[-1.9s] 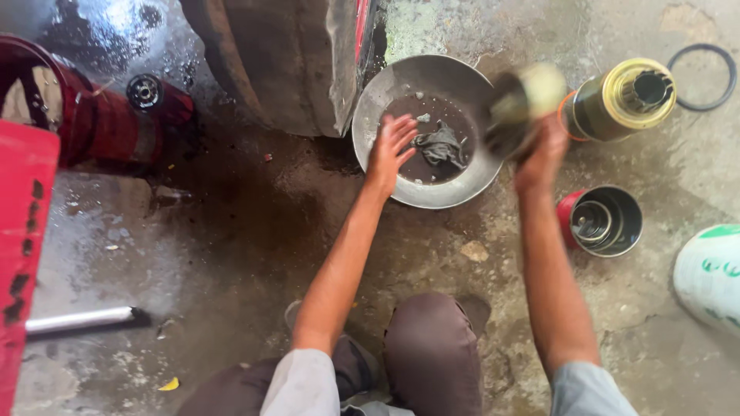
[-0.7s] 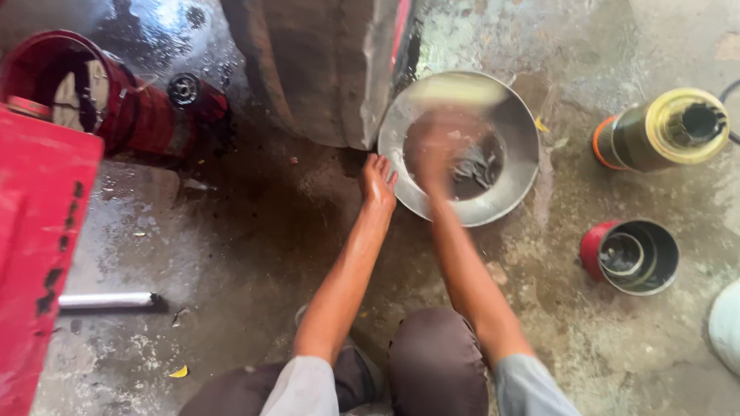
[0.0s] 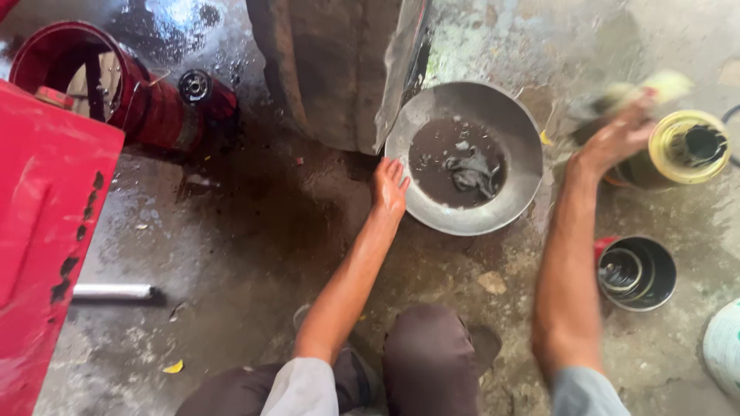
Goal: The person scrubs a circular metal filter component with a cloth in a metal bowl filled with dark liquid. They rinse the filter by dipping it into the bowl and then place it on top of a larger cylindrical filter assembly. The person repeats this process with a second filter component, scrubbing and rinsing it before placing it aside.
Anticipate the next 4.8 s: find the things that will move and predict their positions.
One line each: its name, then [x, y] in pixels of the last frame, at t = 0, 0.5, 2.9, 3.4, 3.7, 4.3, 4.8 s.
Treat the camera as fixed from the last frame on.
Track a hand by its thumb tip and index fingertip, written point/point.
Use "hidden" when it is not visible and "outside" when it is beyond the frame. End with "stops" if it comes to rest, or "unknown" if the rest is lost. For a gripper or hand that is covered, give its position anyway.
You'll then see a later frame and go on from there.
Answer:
round spoked metal mesh filter: [634, 98] [535, 164] hidden hidden hidden [726, 129] [726, 129]
red metal cup with inner rings: [634, 273] [634, 273] [634, 273] [650, 262] [582, 240] [452, 162] [440, 157]
left hand: [383, 160]/[389, 156] [431, 156]/[439, 153] [475, 168]/[478, 156] [488, 188]/[490, 182] [511, 220]/[497, 210] [421, 161]/[411, 137] [416, 147]/[405, 137]
right hand: [625, 106]/[609, 102] [590, 160]/[549, 140] unknown

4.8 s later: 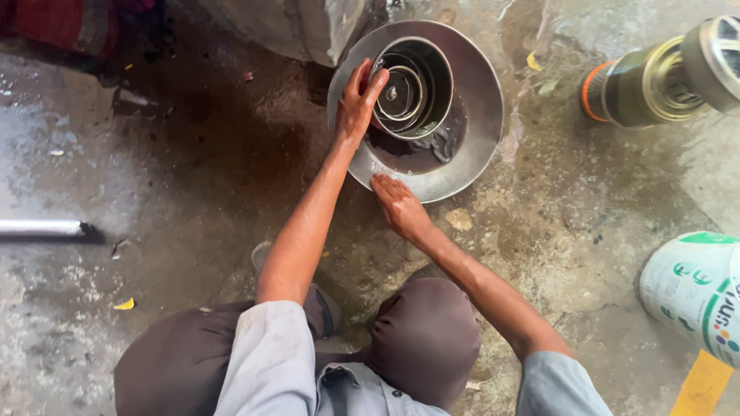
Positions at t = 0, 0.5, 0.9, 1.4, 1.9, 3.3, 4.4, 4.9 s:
red metal cup with inner rings: [408, 89] [396, 106] [405, 109] [414, 104] [419, 112] [426, 106] stops
wet dark grey cloth: [436, 143] [444, 155] [399, 107] [408, 107] [416, 108] [408, 108] hidden hidden
left hand: [382, 76]/[370, 61] [381, 87]/[366, 73] [394, 93]/[378, 76] [406, 84]/[393, 72] [415, 93]/[399, 74] [415, 84]/[404, 67] [413, 92]/[412, 70] [409, 91]/[407, 68]
right hand: [387, 199]/[379, 176] [451, 145]/[452, 135] [389, 114]/[394, 97] [407, 129]/[391, 112] [398, 134]/[407, 124] [408, 135]/[398, 108] [402, 132]/[401, 111] [402, 137]/[399, 103]

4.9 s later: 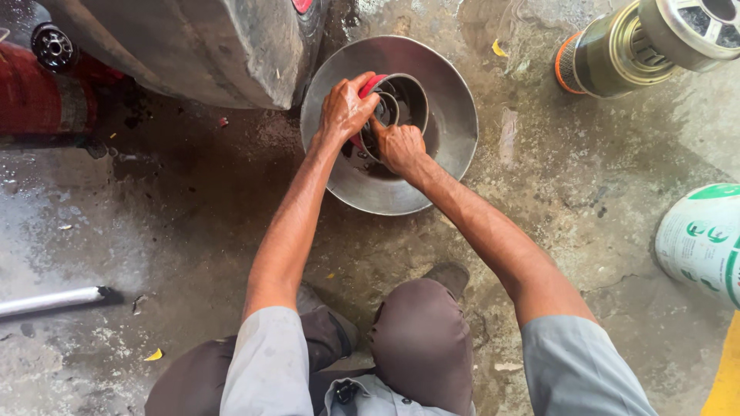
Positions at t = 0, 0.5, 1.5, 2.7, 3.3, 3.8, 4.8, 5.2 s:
red metal cup with inner rings: [392, 113] [390, 115] [393, 113] [396, 118] [398, 126] stops
wet dark grey cloth: hidden hidden [400, 105] [402, 108] [401, 111] [400, 111] [394, 141] [401, 116]
left hand: [375, 95]/[369, 72] [376, 97]/[368, 73] [376, 92]/[375, 73] [381, 97]/[381, 79] [385, 103]/[386, 80] [383, 101]/[383, 78] [394, 107]/[394, 79] [385, 106]/[384, 79]
right hand: [381, 141]/[371, 108] [376, 135]/[383, 114] [397, 110]/[402, 113] [394, 139]/[388, 114] [408, 119]/[413, 110] [392, 143]/[394, 132] [387, 140]/[393, 139] [396, 135]/[396, 116]

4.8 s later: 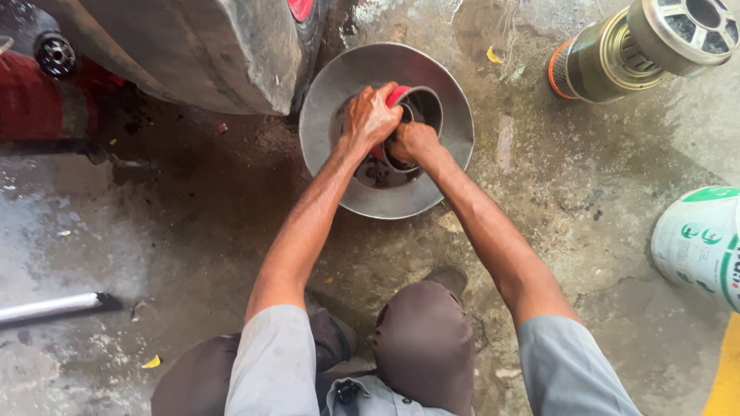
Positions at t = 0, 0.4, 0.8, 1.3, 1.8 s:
wet dark grey cloth: [395, 143] [401, 118] [406, 115] [414, 109] [406, 108]
left hand: [395, 108]/[394, 82] [386, 107]/[384, 82] [385, 112]/[386, 85] [375, 109]/[374, 88] [389, 109]/[379, 98]
right hand: [389, 143]/[395, 141] [397, 137]/[397, 119] [382, 142]/[384, 141] [415, 112]/[424, 103] [401, 136]/[407, 112]

